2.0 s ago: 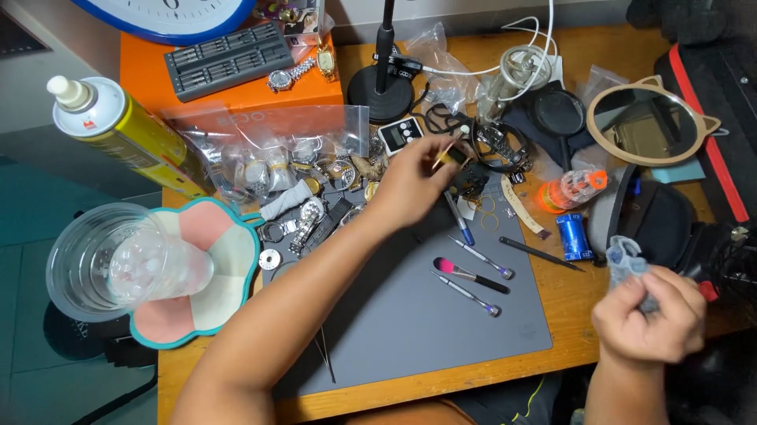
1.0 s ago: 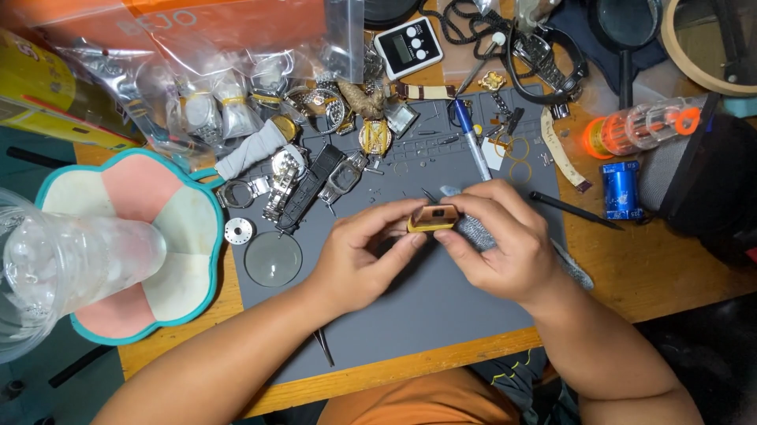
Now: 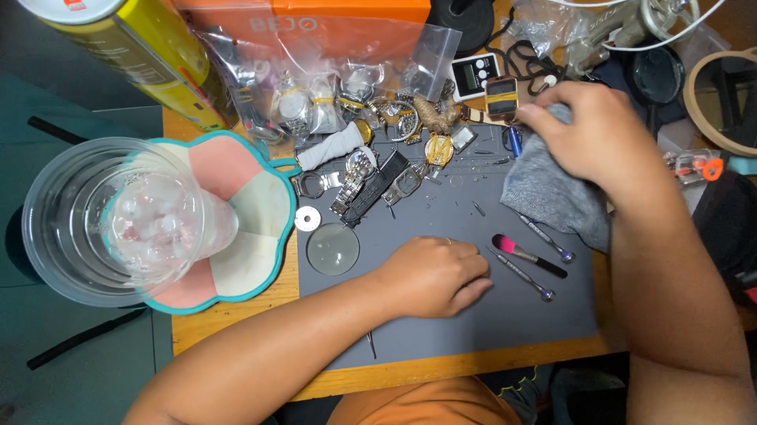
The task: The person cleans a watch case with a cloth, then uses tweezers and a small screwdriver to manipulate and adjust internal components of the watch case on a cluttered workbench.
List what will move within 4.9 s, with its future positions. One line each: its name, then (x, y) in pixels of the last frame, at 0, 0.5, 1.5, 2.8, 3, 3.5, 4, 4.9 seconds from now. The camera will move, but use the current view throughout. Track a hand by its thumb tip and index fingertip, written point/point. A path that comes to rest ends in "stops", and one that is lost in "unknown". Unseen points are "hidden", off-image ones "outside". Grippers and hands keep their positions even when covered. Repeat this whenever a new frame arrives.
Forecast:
small gold and black box: (502, 100) (525, 91) stops
grey cleaning cloth: (554, 189) (589, 215) (667, 274) (514, 264) (517, 264) (522, 258) (523, 268) (528, 262)
silver watch case: (313, 184) (313, 184) (324, 203) (502, 228) (499, 231) (489, 230) (487, 224) (486, 222)
left hand: (488, 286)/(472, 280) (503, 292)/(486, 284) (326, 227)/(318, 198) (487, 236)/(499, 223) (488, 245)/(494, 223) (478, 236)/(488, 218) (476, 234)/(482, 214) (479, 238)/(472, 201)

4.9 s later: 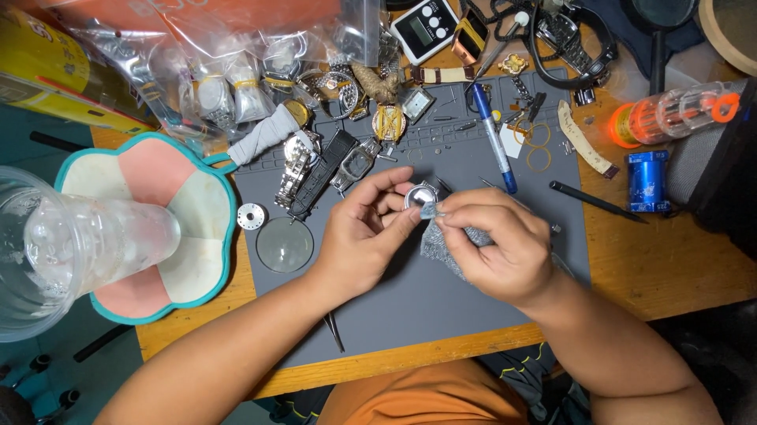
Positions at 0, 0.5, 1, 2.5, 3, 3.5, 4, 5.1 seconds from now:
grey cleaning cloth: (442, 243) (430, 236) (469, 231) (467, 254) (477, 248) (448, 244) (450, 245) (523, 253)
silver watch case: (421, 198) (434, 201) (435, 206) (420, 215) (424, 213) (388, 186) (409, 215) (419, 221)
left hand: (415, 216)/(408, 176) (419, 222)/(419, 183) (414, 216)/(413, 181) (405, 214)/(414, 193) (429, 229)/(425, 187) (391, 184)/(388, 169) (409, 221)/(426, 199) (429, 233)/(432, 217)
right hand: (448, 208)/(446, 220) (440, 212)/(434, 225) (477, 182)/(473, 187) (438, 224)/(443, 205) (462, 195)/(467, 182) (446, 215)/(447, 187) (454, 215)/(441, 202) (567, 221)/(564, 208)

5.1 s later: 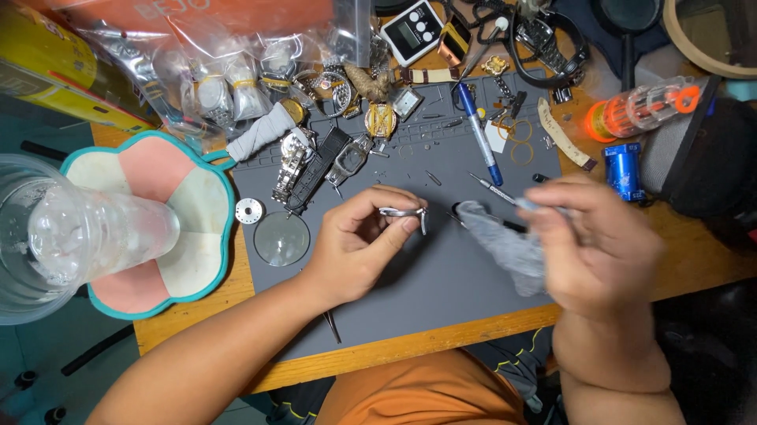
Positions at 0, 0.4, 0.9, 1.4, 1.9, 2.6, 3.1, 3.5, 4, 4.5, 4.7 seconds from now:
grey cleaning cloth: (506, 246) (672, 225) (654, 199) stops
silver watch case: (405, 214) (417, 226) (413, 218) (409, 218) (414, 224) (414, 221) (422, 238) (417, 223) (411, 222) (414, 224) (418, 214)
left hand: (414, 225)/(417, 210) (425, 229)/(433, 217) (419, 216)/(432, 216) (409, 197)/(414, 232) (414, 204)/(410, 241) (422, 224)/(423, 228) (427, 249)/(431, 232) (412, 220)/(425, 223) (404, 210)/(418, 228) (407, 210)/(419, 232) (409, 205)/(417, 226)
right hand: (543, 209)/(540, 198) (688, 174)/(697, 147) (436, 217)/(423, 196) (431, 211)/(421, 203) (438, 212)/(427, 202) (445, 220)/(435, 210) (450, 230)/(452, 236) (447, 227)/(454, 215) (444, 234)/(442, 211) (446, 221)/(445, 210) (449, 219)/(448, 209)

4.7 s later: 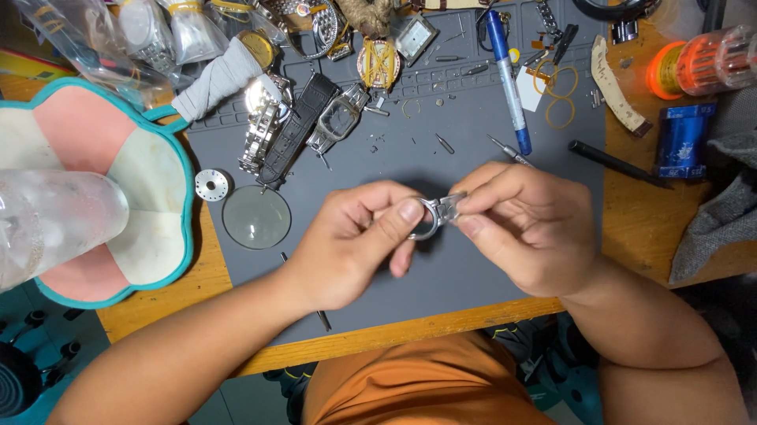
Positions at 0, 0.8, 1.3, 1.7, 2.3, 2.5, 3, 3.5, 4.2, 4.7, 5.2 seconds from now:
silver watch case: (425, 217) (433, 242) (432, 217) (439, 213) (432, 214) (430, 210) (423, 200) (415, 186) (429, 224) stops
small round metal disc with holes: (211, 184) (211, 184) (211, 184) (211, 184) (211, 184) (211, 184) (187, 171) (446, 223) (430, 213) (440, 213) (445, 216)
left hand: (414, 210)/(423, 232) (423, 250)/(434, 229) (425, 218)/(399, 230) (439, 216)/(419, 218) (424, 234)/(418, 226) (421, 234)/(426, 221) (416, 217)/(433, 187) (422, 198)/(408, 200) (426, 230)/(420, 231) (439, 226)/(436, 223) (432, 224)/(436, 221)
right hand: (464, 222)/(465, 211) (471, 222)/(471, 231) (450, 206)/(454, 209) (454, 208)/(459, 209) (448, 190)/(439, 171) (287, 201)/(280, 191) (205, 178)/(196, 159) (449, 229)/(464, 226) (443, 213)/(431, 211) (456, 206)/(440, 202) (457, 210)/(442, 202)

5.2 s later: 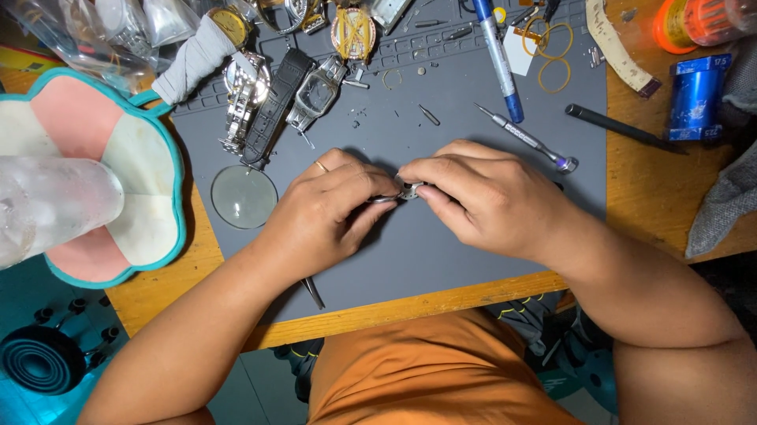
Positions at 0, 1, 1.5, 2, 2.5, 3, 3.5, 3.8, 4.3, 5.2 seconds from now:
silver watch case: (396, 195) (383, 199) (390, 190) (390, 198) (390, 204) (394, 208) (398, 212) (398, 215) (388, 207) (388, 200)
small screwdriver with purple cap: (528, 138) (455, 128) (506, 113) hidden hidden hidden hidden hidden (548, 119) (548, 119)
blue and white marker pen: (499, 56) (499, 56) (499, 56) (487, 32) outside (500, 37) stops
thin metal pin punch: (429, 22) (429, 22) (429, 22) (429, 22) (429, 22) (447, 92) (466, 169) (465, 174) (415, 202) (414, 197)
left hand: (399, 198)/(402, 195) (387, 205)/(395, 194) (392, 194)/(399, 184) (395, 202)/(400, 191) (394, 208)/(401, 198) (398, 211)/(406, 204) (400, 217)/(408, 208) (401, 220)/(407, 212) (396, 208)/(401, 201) (395, 202)/(400, 194)
right hand: (424, 182)/(406, 174) (439, 119)/(429, 93) (488, 116)/(492, 98) (513, 81)/(483, 64) (466, 7)/outside (439, 37)/(419, 17) (478, 169)/(472, 156) (481, 173)/(475, 164) (427, 199)/(425, 199) (427, 197)/(424, 197)

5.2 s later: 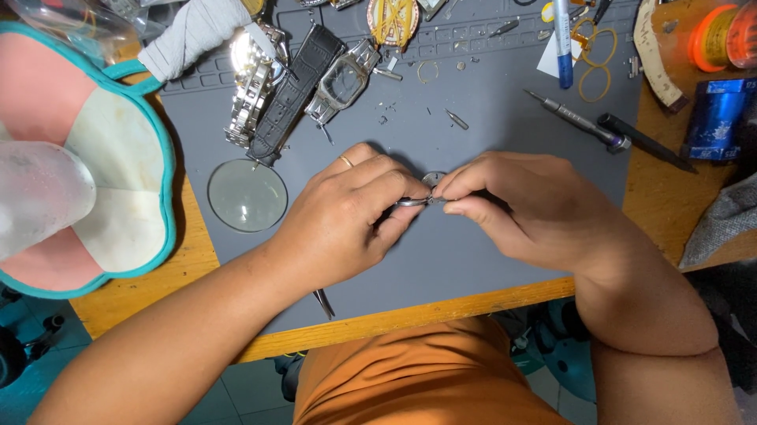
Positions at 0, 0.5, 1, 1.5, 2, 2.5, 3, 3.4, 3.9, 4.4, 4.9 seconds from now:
silver watch case: (413, 202) (416, 198) (415, 197) (413, 196) (409, 197) (426, 203) (430, 204) (433, 213) (426, 211) (417, 215) (421, 213)
blue hexagonal metal block: (717, 120) (717, 120) (717, 120) (717, 120) (717, 120) (717, 120) (717, 108) (708, 126) (510, 223) (471, 222) (474, 217)
left hand: (421, 204)/(427, 195) (423, 200)/(429, 192) (424, 199)/(429, 190) (422, 200)/(427, 191) (430, 200)/(428, 185) (432, 202)/(427, 200) (434, 210)/(429, 206) (438, 219)/(432, 214) (432, 216)/(423, 219) (427, 219)/(416, 220) (425, 216)/(415, 219)
right hand: (454, 200)/(451, 199) (460, 193)/(461, 189) (456, 192)/(450, 189) (452, 193)/(444, 191) (432, 202)/(429, 187) (441, 205)/(437, 197) (707, 116)/outside (687, 153)/(741, 118) (517, 243)/(530, 208) (484, 253)/(494, 199) (480, 245)/(491, 200)

